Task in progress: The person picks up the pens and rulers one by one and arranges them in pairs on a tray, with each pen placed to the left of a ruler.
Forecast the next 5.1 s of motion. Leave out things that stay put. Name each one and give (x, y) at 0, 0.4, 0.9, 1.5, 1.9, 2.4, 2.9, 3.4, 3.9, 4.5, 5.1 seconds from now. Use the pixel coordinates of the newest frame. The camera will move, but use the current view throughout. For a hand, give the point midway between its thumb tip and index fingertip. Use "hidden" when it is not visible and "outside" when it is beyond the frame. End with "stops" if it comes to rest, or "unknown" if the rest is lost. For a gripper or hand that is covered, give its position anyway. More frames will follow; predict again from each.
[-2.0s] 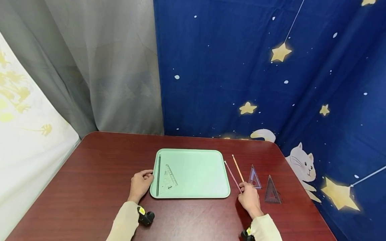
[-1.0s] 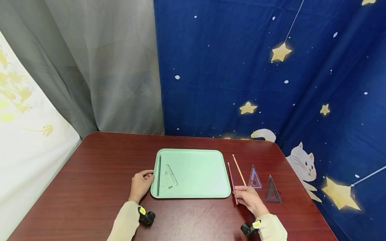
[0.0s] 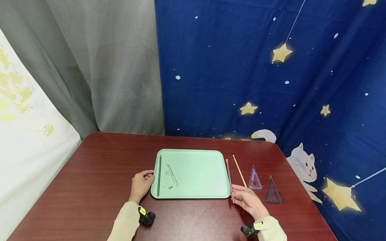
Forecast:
red pencil: (230, 181) (227, 181) (222, 180) (215, 179) (211, 178) (205, 178) (199, 178) (195, 177) (192, 176) (190, 175) (186, 174)
right hand: (228, 190) (225, 188) (219, 189) (213, 189) (209, 188) (203, 188) (197, 188) (192, 187) (188, 186) (185, 186) (182, 186)

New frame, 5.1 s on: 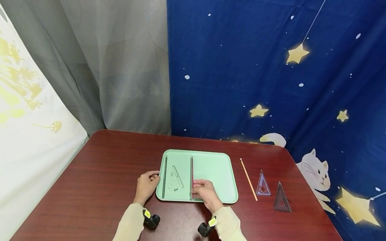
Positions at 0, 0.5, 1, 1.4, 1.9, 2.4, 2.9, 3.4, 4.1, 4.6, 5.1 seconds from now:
right hand: (188, 188) (186, 189) (185, 188) (184, 188) (184, 188) (184, 188) (185, 189) (190, 189) (203, 189) (217, 192) (228, 195)

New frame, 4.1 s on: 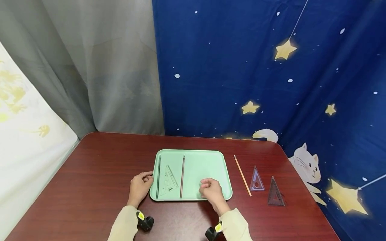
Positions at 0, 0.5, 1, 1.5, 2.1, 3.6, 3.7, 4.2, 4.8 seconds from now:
right hand: (197, 188) (211, 190) (222, 192) (231, 194) (244, 195) (255, 185) (255, 185) (254, 189) (252, 195)

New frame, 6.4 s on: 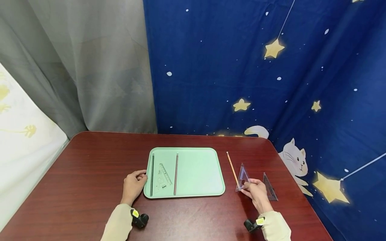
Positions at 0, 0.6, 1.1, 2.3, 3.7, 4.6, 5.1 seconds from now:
clear blue triangle ruler: (243, 179) (229, 178) (216, 179) (191, 180) (184, 180) stops
right hand: (243, 183) (229, 183) (216, 183) (191, 182) (186, 184) (192, 186) (198, 186)

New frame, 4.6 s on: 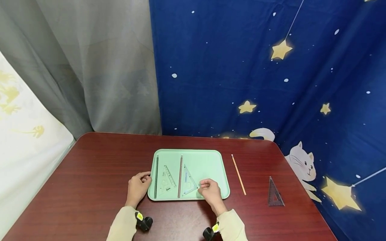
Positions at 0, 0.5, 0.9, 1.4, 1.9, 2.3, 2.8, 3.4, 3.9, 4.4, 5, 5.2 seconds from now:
orange pencil: (238, 174) (238, 174) (238, 174) (238, 174) (238, 174) (238, 174) (237, 173) (237, 173) (239, 175) (240, 179) (237, 183) (237, 183)
right hand: (196, 189) (203, 189) (208, 186) (214, 187) (227, 184) (234, 184) (238, 184) (240, 184) (241, 187) (239, 191) (235, 193) (234, 193)

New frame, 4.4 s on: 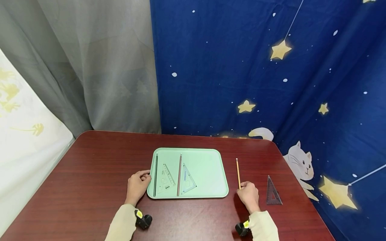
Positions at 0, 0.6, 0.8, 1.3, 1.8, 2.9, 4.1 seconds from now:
orange pencil: (239, 177) (236, 181) (236, 182) (232, 179) (222, 175) (206, 175) (200, 174)
right hand: (237, 189) (234, 192) (233, 192) (229, 188) (219, 187) (202, 186) (197, 185)

